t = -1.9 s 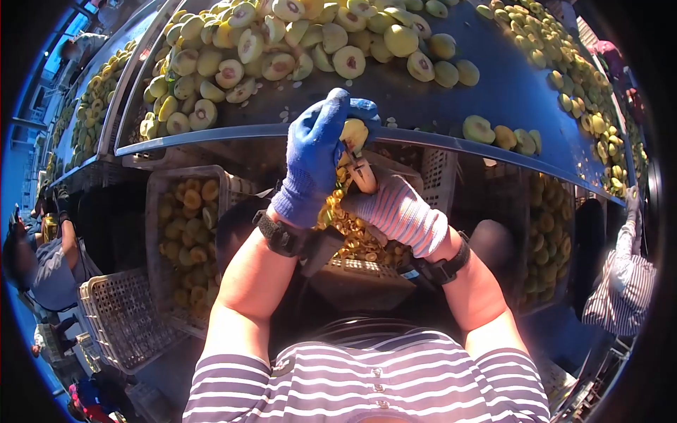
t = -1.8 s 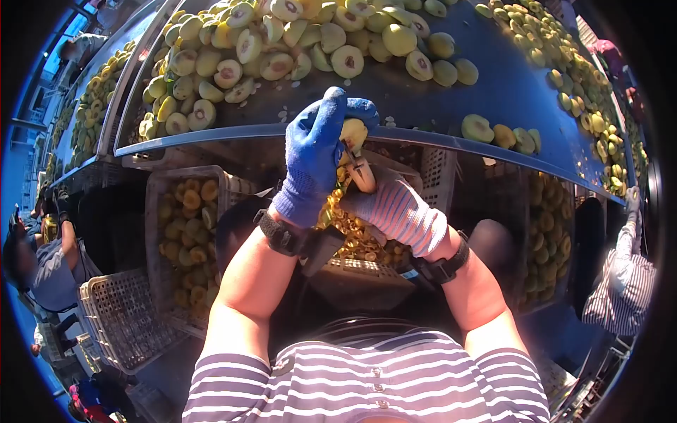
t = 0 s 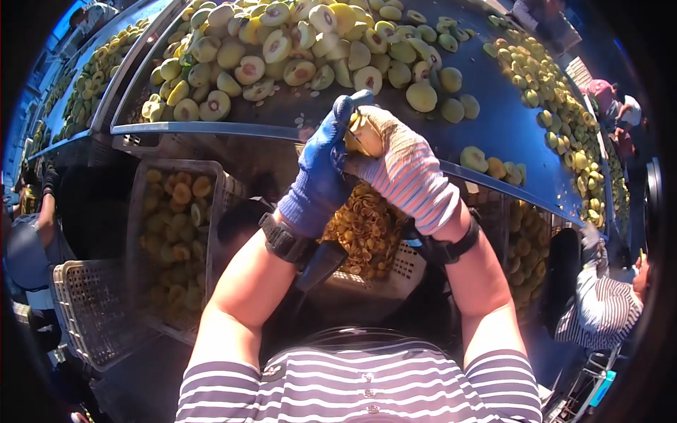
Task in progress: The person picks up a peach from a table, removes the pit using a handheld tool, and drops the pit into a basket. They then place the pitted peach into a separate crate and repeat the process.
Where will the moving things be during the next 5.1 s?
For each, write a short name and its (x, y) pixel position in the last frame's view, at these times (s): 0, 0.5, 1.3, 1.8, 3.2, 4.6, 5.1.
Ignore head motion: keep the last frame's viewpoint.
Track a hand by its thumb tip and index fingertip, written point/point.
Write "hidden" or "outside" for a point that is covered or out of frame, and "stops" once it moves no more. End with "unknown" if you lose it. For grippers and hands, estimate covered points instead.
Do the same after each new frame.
wooden-handled pitting tool: (358, 129) (388, 177) (384, 181) (366, 196) (395, 249) (404, 198) (437, 162)
yellow-green peach half: (357, 134) (378, 161) (384, 161) (377, 167) hidden hidden hidden
left hand: (361, 133)/(360, 99) (382, 152)/(392, 118) (374, 135)/(391, 127) (376, 132)/(392, 144) (180, 196)/(176, 177) (301, 101)/(294, 90) (380, 162)/(387, 141)
right hand: (352, 157)/(368, 112) (378, 197)/(387, 166) (361, 204)/(359, 186) (346, 227)/(358, 238) (396, 280)/(405, 280) (411, 216)/(414, 207) (416, 183)/(418, 168)

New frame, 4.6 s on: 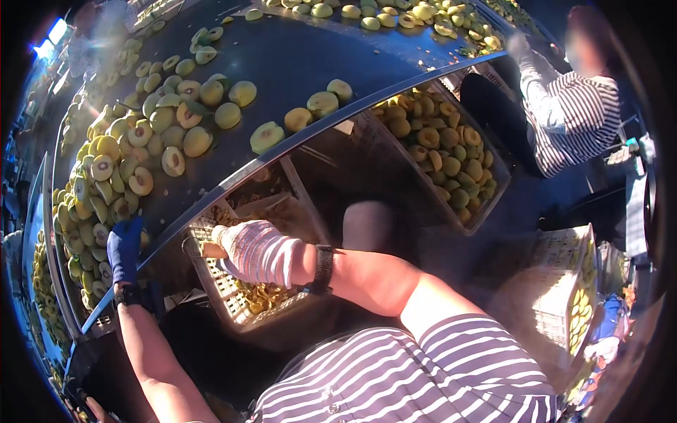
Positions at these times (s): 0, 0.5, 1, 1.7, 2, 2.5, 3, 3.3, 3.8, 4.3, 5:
wooden-handled pitting tool: (206, 250) (182, 215) (183, 245) (189, 263) (193, 262) (185, 270) (184, 276) (189, 278) (185, 285) (186, 296) (248, 287)
yellow-green peach half: hidden (169, 245) (157, 247) (162, 260) (155, 260) (163, 262) (169, 259) (170, 262) (171, 268) (181, 283) (125, 360)
left hand: (137, 226)/(130, 220) (165, 248)/(159, 229) (170, 250)/(137, 234) (155, 250)/(146, 241) (133, 248)/(144, 245) (156, 255)/(142, 240) (147, 241)/(160, 236) (166, 244)/(168, 240) (148, 247)/(167, 247) (164, 253)/(184, 259) (120, 361)/(113, 349)
right hand: (223, 255)/(224, 245) (174, 252)/(174, 235) (185, 267)/(185, 245) (190, 286)/(177, 266) (194, 283)/(181, 263) (187, 295)/(178, 281) (188, 306)/(196, 302) (193, 310)/(197, 304) (190, 314)/(196, 306) (195, 323)/(204, 315) (261, 297)/(258, 283)

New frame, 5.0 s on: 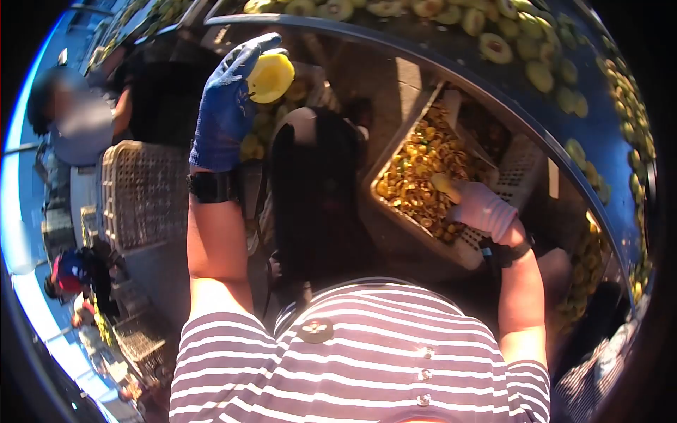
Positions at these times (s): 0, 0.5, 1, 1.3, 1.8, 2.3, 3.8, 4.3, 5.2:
wooden-handled pitting tool: (449, 189) (449, 188) (473, 189) (485, 210) (528, 201) (540, 158) (475, 135) (468, 137) (493, 137)
yellow-green peach half: (494, 48) (494, 48) (494, 48) (494, 48) (494, 48) (506, 67) (479, 112) (468, 118) (495, 112)
left hand: (264, 71)/(270, 52) (249, 202)/(241, 195) (476, 202)/(499, 176) (497, 210)/(506, 193) (547, 143)/(546, 127) (521, 71)/(513, 57) (498, 82)/(501, 102) (487, 93)/(492, 107) (506, 111)/(521, 90)
right hand: (450, 210)/(456, 198) (447, 207)/(454, 192) (477, 205)/(461, 185) (491, 220)/(489, 214) (537, 215)/(535, 212) (531, 168)/(541, 159) (477, 151)/(471, 135) (475, 155)/(469, 137) (472, 154)/(470, 171)

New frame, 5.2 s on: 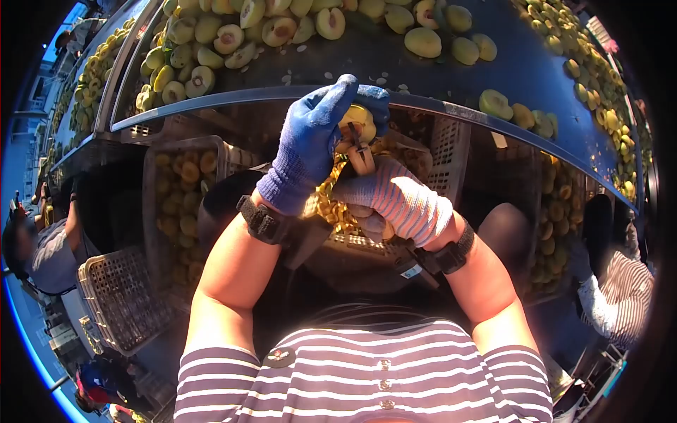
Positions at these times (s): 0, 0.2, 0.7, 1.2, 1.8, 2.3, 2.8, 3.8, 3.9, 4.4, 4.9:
wooden-handled pitting tool: (360, 157) (358, 158) (353, 187) (410, 202) (431, 194) (422, 191) (383, 152) (354, 156) (355, 154) (359, 168) (354, 170)
yellow-green peach half: (357, 125) (358, 126) (365, 162) (282, 160) hidden hidden hidden hidden hidden hidden hidden
large yellow peach half: (423, 42) (423, 42) (423, 42) (423, 42) (423, 42) (427, 46) (348, 116) (338, 129) (344, 127) (363, 133) (364, 137)
left hand: (366, 119)/(373, 86) (364, 109)/(367, 91) (392, 120)/(396, 147) (271, 137)/(278, 97) (425, 173)/(430, 153) (445, 57)/(438, 39) (361, 136)/(341, 75) (333, 122)/(347, 90) (343, 117)/(354, 83) (364, 102)/(379, 101) (357, 98)/(382, 106)
right hand: (338, 189)/(348, 204) (337, 190)/(346, 204) (340, 224)/(359, 220) (406, 230)/(429, 237) (446, 198)/(446, 202) (430, 195)/(426, 193) (363, 183)/(378, 162) (334, 182)/(332, 174) (333, 176)/(332, 161) (343, 210)/(362, 210) (336, 212)/(356, 214)

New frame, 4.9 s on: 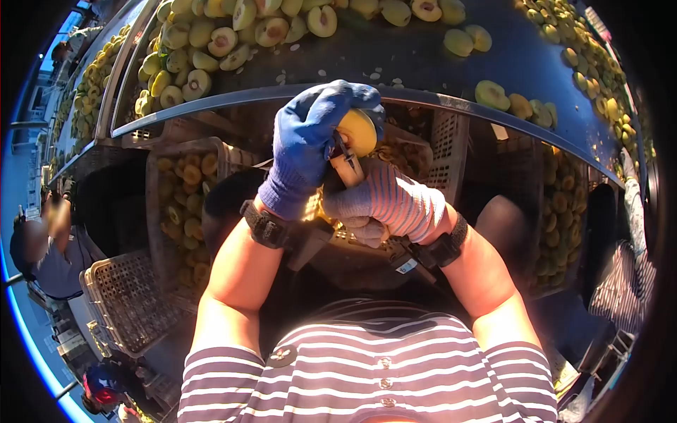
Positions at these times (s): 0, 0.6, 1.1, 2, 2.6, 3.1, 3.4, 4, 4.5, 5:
wooden-handled pitting tool: (346, 165) (398, 192) (390, 171) (186, 324) (305, 102) (393, 89) (362, 147) (360, 117) (348, 127) (367, 143)
large yellow peach half: (357, 132) (270, 165) hidden hidden hidden hidden hidden hidden hidden hidden
yellow-green peach half: hidden hidden (275, 25) (207, 370) (257, 242) (312, 123) (246, 66) (330, 82) (329, 84) (372, 100)
left hand: (345, 94)/(371, 100) (261, 166)/(249, 125) (286, 46)/(264, 29) (237, 384)/(206, 364) (204, 243)/(201, 170) (277, 91)/(310, 84) (260, 52)/(255, 31) (339, 71)/(340, 46) (300, 53)/(342, 54) (360, 54)/(395, 74)
right hand: (330, 208)/(349, 210) (397, 220)/(419, 213) (381, 193)/(384, 179) (190, 343)/(195, 309) (286, 151)/(297, 80) (346, 119)/(358, 84) (343, 174)/(348, 141) (345, 140)/(350, 108) (330, 159)/(327, 138) (347, 181)/(365, 179)

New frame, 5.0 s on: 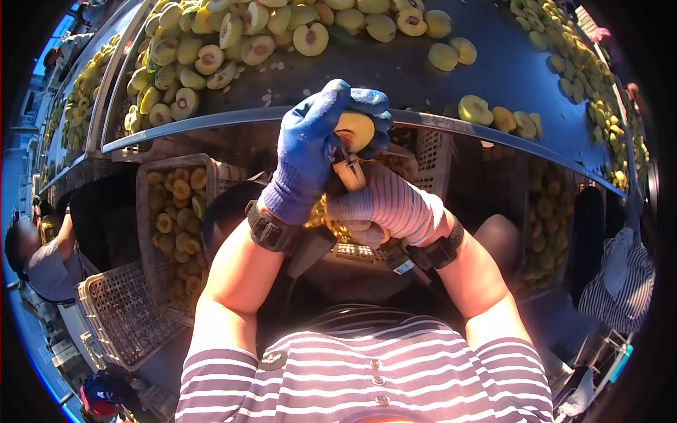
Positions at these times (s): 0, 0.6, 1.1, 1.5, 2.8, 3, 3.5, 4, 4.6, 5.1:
wooden-handled pitting tool: (349, 171) (407, 217) (395, 181) (398, 146) (393, 114) (365, 108) (316, 152) (317, 173) (293, 175) (314, 186)
yellow-green peach half: (353, 131) (265, 175) hidden hidden hidden hidden hidden hidden hidden hidden
yellow peach half: hidden hidden hidden hidden (348, 131) (313, 134) (277, 134) (279, 137) (281, 140) (322, 150)
left hand: (343, 86)/(377, 103) (240, 152)/(280, 120) (311, 41)/(298, 24) (303, 64)/(300, 54) (340, 145)/(338, 94) (311, 125)/(313, 82) (254, 107)/(277, 91) (263, 96)/(293, 105) (259, 92)/(296, 102) (319, 103)/(340, 121)
right hand: (331, 208)/(348, 205) (408, 236)/(420, 233) (397, 197)/(396, 183) (378, 172)/(390, 145) (355, 149)/(361, 129) (331, 143)/(343, 114) (308, 177)/(302, 148) (296, 206)/(305, 196) (284, 211)/(301, 205) (300, 222)/(323, 225)

